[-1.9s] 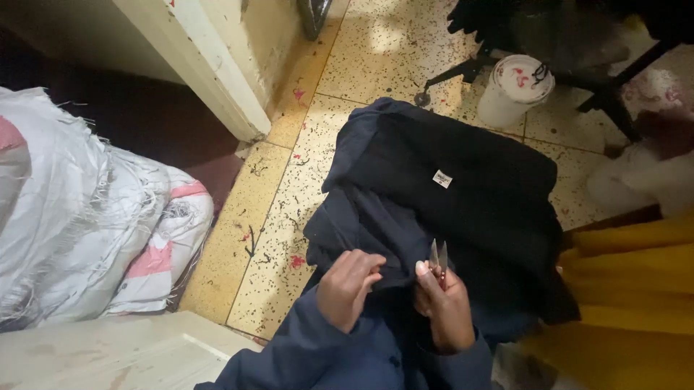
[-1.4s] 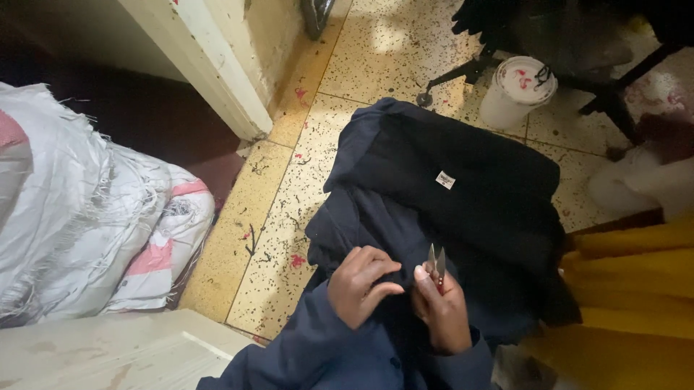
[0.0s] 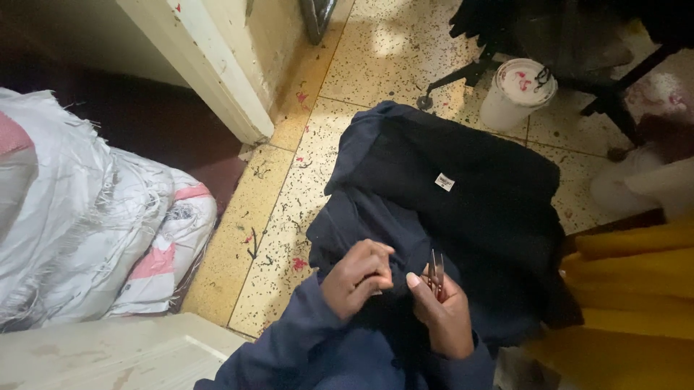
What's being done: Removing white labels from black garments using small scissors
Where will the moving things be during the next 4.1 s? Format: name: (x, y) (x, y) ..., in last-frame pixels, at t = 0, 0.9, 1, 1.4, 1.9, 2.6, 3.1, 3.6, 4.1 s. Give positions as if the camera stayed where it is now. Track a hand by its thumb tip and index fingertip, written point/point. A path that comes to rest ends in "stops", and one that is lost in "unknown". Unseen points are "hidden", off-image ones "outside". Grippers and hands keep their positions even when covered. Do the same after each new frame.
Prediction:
small thread scissors: (437, 276) (412, 298) (415, 299) (409, 301) (433, 270) (464, 301) (459, 325) (617, 328) (603, 228)
black T-shirt with white label: (393, 255) (392, 259) (392, 259) (392, 259) (389, 258) (393, 258) (397, 263) (436, 275) (448, 187)
left hand: (388, 276)/(385, 286) (388, 274)/(388, 277) (386, 271)/(387, 276) (382, 267)/(386, 273) (345, 235)/(344, 245) (319, 238)/(338, 225) (315, 223)/(317, 218) (309, 212)/(314, 202) (377, 151)/(373, 144)
right hand: (410, 275)/(424, 290) (400, 306)/(408, 305) (405, 307)/(413, 303) (398, 310)/(407, 305) (406, 274)/(412, 279) (444, 289)/(438, 281) (460, 339)/(454, 317) (603, 318)/(610, 313) (595, 227)/(599, 219)

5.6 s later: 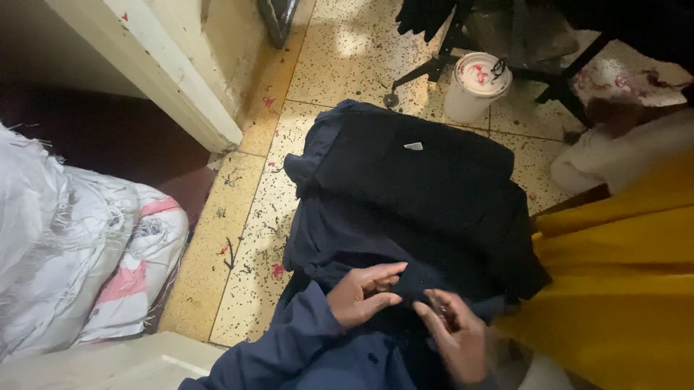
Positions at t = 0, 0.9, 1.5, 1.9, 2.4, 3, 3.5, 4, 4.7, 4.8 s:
small thread scissors: (444, 313) (395, 353) (418, 319) (419, 317) (421, 303) (426, 280) (421, 284) (407, 293) (431, 292) (432, 294)
black T-shirt with white label: (401, 265) (396, 265) (389, 268) stops
left hand: (396, 299)/(408, 265) (392, 293)/(394, 292) (383, 289)/(385, 294) (371, 280)/(372, 287) (380, 282)/(380, 284) (375, 291)/(383, 292) (379, 289)/(385, 289) (376, 279)/(390, 281) (372, 280)/(376, 289) (371, 282)/(378, 288)
right hand: (417, 308)/(425, 295) (365, 351)/(378, 334) (403, 321)/(413, 313) (403, 319)/(417, 309) (397, 296)/(400, 298) (405, 280)/(404, 289) (398, 285)/(399, 290) (393, 294)/(388, 293) (412, 295)/(412, 304) (413, 296)/(402, 300)

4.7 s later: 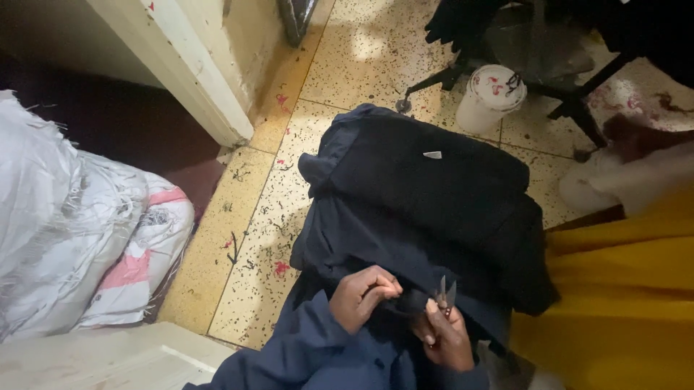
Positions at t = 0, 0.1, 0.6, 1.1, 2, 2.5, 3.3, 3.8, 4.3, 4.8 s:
small thread scissors: (446, 300) (446, 303) (437, 307) (429, 323) (367, 287) (392, 276) (369, 284) (384, 284) (367, 271) (358, 276)
black T-shirt with white label: (407, 276) (408, 277) (394, 271) (373, 267) (357, 254) (355, 255) (359, 252) (355, 256) (357, 249) (362, 247)
left hand: (391, 285)/(395, 294) (390, 286)/(396, 293) (231, 227)/(204, 205) (335, 271)/(326, 272) (340, 243)/(322, 264) (361, 278)/(363, 255) (342, 259)/(350, 264) (325, 250)/(333, 258) (347, 272)/(349, 270) (266, 225)/(277, 231)
right hand: (426, 302)/(426, 311) (427, 303)/(415, 307) (424, 314)/(423, 317) (416, 320)/(414, 324) (358, 280)/(361, 271) (371, 277)/(371, 295) (357, 290)/(366, 282) (364, 289)/(375, 277) (353, 271)/(350, 266) (353, 283)/(355, 270)

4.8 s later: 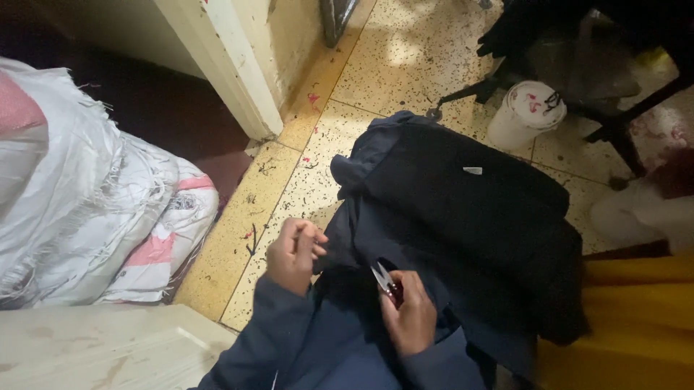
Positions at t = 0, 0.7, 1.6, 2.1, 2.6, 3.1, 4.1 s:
small thread scissors: (389, 286) (428, 273) (436, 273) (431, 287) (413, 302) (415, 297) (448, 262)
left hand: (309, 226)/(317, 234) (394, 295)/(383, 273) (401, 271)/(398, 273) (391, 266)/(393, 271) (393, 275)/(395, 278) (395, 279)/(391, 279) (357, 257)/(354, 255)
right hand: (384, 293)/(387, 280) (408, 274)/(420, 286) (415, 273)/(423, 286) (421, 285)/(433, 277) (402, 310)/(414, 302) (407, 304)/(411, 302) (425, 258)/(424, 258)

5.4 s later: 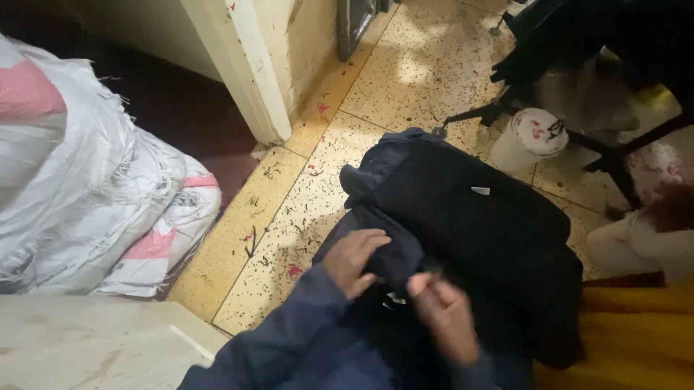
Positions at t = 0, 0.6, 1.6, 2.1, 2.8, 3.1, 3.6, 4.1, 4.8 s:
small thread scissors: (436, 288) (513, 379) (520, 349) (536, 356) (561, 356) (562, 359) (546, 364) (493, 356) (452, 372)
black T-shirt with white label: (401, 271) (409, 285) (479, 236) stops
black T-shirt with white label: hidden hidden (442, 293) (471, 291) (469, 296) (464, 294) (467, 295) (468, 298) (470, 300)
left hand: (376, 278)/(388, 240) (303, 230)/(318, 218) (438, 326)/(446, 316) (450, 276)/(458, 279) (454, 279)/(444, 285) (446, 285)/(462, 292) (458, 294)/(447, 316) (462, 308)/(427, 318) (464, 332)/(477, 327)
right hand: (414, 286)/(407, 284) (504, 377)/(495, 362) (507, 344)/(512, 331) (515, 340)/(516, 337) (536, 342)/(537, 343) (535, 342)/(538, 339) (519, 350)/(529, 340) (479, 335)/(472, 337) (439, 351)/(443, 348)

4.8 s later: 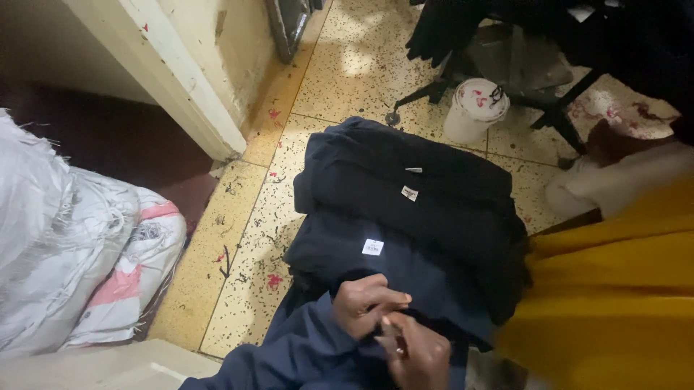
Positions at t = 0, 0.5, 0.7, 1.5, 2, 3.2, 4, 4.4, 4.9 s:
small thread scissors: (395, 344) (422, 319) (415, 313) (420, 312) (418, 315) (402, 324) (394, 321) (425, 309) (417, 285)
left hand: (399, 304)/(409, 297) (388, 285)/(389, 285) (390, 291)/(391, 289) (391, 281)/(388, 282) (392, 286)/(391, 285) (390, 278)/(390, 281) (389, 261)/(388, 261) (392, 270)/(392, 269) (382, 272)/(391, 273)
right hand: (379, 327)/(386, 324) (407, 324)/(423, 316) (400, 315)/(414, 314) (405, 316)/(419, 309) (401, 319)/(412, 313) (397, 307)/(395, 300) (396, 315)/(386, 309) (406, 295)/(419, 282) (400, 291)/(397, 290)

